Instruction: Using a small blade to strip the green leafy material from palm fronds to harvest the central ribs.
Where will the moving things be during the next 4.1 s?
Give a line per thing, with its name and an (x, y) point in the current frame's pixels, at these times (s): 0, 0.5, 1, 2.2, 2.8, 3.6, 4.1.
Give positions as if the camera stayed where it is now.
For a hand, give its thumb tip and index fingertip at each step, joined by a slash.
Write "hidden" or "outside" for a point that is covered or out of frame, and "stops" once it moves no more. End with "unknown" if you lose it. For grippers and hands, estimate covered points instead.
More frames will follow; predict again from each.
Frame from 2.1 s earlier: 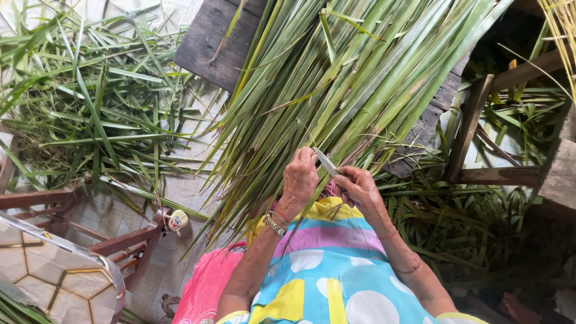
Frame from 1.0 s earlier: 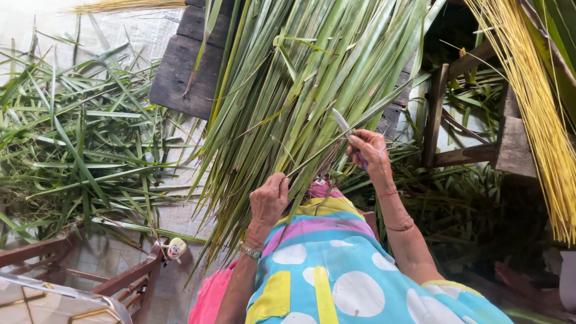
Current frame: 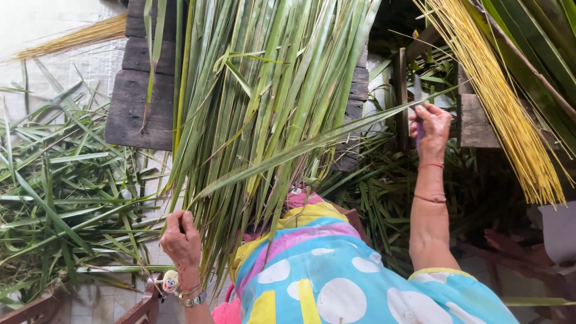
small knife with purple handle: (419, 115) (469, 147) (482, 175) (399, 157) (332, 175) (317, 182) (314, 183)
palm leaflet with thin central rib: (320, 141) (338, 147) (298, 140) (301, 54) (364, 89) (342, 112) (334, 125)
left hand: (185, 214)/(187, 213) (200, 182)/(203, 183) (185, 167)/(189, 170) (328, 162)/(332, 162) (320, 174)/(324, 173) (309, 172)/(307, 175) (306, 172)/(303, 174)
right hand: (419, 105)/(419, 104) (477, 135)/(476, 134) (496, 162)/(491, 166) (386, 154)/(384, 160) (330, 177)/(329, 162) (317, 184)/(311, 165) (317, 186)/(309, 166)

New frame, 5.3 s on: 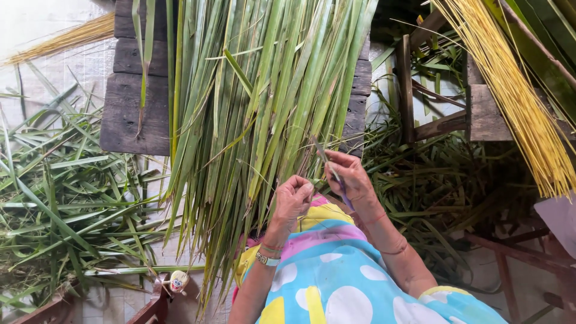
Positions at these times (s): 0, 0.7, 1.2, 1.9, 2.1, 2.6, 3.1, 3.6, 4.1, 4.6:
small knife with purple handle: (334, 176) (349, 163) (340, 169) (348, 165) (354, 161) (373, 149) (335, 178) (355, 154) (309, 178) (301, 191)
palm leaflet with thin central rib: (337, 144) (346, 127) (340, 134) (340, 139) (323, 157) (293, 166) (307, 156) (332, 145) (308, 157) (299, 159)
left hand: (311, 184)/(310, 186) (280, 214)/(280, 214) (289, 211)/(291, 209) (272, 212)/(273, 214) (244, 230)/(246, 230) (181, 242)/(181, 233) (253, 184)/(255, 181) (276, 197)/(278, 200) (287, 183)/(291, 178) (288, 174)/(287, 177)
right hand: (329, 163)/(325, 150) (345, 139)/(342, 128) (334, 146)/(331, 134) (347, 144)/(344, 133) (355, 136)/(351, 125) (378, 122)/(373, 111) (325, 164)/(319, 143) (351, 134)/(347, 122) (303, 173)/(297, 163) (299, 192)/(290, 167)

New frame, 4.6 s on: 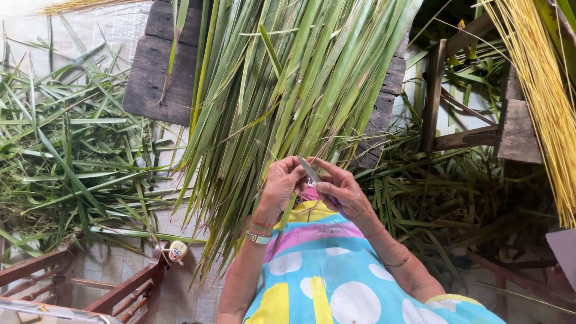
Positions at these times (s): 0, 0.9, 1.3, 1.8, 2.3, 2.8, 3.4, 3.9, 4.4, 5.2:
small knife with purple handle: (320, 184) (323, 177) (334, 172) (340, 176) (329, 185) (346, 168) (336, 174) (329, 175) (353, 158) (342, 169)
palm leaflet with thin central rib: (322, 151) (321, 159) (325, 155) (324, 154) (328, 157) (330, 153) (321, 162) (320, 170) (324, 167) (329, 167)
left hand: (308, 165)/(306, 168) (315, 166)/(314, 170) (311, 175)/(314, 176) (300, 181)/(302, 185) (308, 175)/(310, 179) (300, 192)/(302, 196) (296, 195)/(298, 197) (298, 198)/(300, 199) (289, 218)/(289, 221) (311, 187)/(315, 189)
right hand: (317, 184)/(312, 157) (321, 179)/(319, 161) (331, 165)/(329, 149) (335, 155)/(331, 138) (321, 175)/(316, 161) (344, 149)/(338, 135) (331, 167)/(323, 152) (326, 174)/(321, 161) (350, 150)/(342, 142) (340, 162)/(335, 150)

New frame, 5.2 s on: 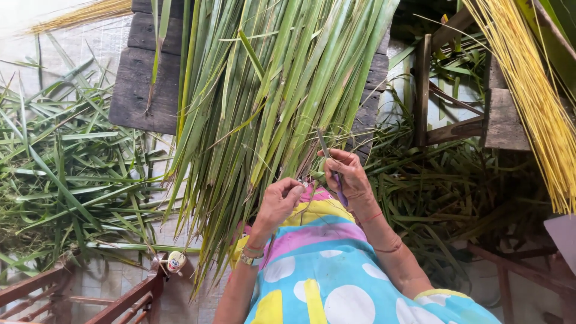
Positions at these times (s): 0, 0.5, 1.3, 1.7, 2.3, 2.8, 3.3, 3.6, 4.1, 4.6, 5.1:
small knife with purple handle: (331, 167) (338, 166) (355, 157) (357, 154) (363, 152) (384, 147) (388, 150) (353, 171) (323, 170) (321, 172) (329, 168)
palm leaflet with thin central rib: (318, 167) (306, 172) (292, 188) (278, 190) (266, 196) (263, 203) (101, 211) (204, 176) (251, 178) (285, 178) (279, 194)
left hand: (301, 188)/(305, 190) (281, 204)/(284, 208) (252, 238)/(255, 236) (228, 241)/(230, 241) (205, 249)/(209, 246) (170, 260)/(176, 256) (119, 230)/(116, 229) (150, 192)/(143, 201) (235, 184)/(235, 185) (293, 187)/(293, 177) (295, 177)/(296, 183)
right hand: (328, 161)/(323, 150) (334, 152)/(328, 143) (355, 137)/(346, 128) (359, 133)/(349, 126) (367, 127)/(358, 120) (395, 115)/(389, 110) (401, 118)/(394, 115) (348, 154)/(338, 140) (318, 155)/(310, 145) (315, 160)/(309, 152) (324, 159)/(318, 150)

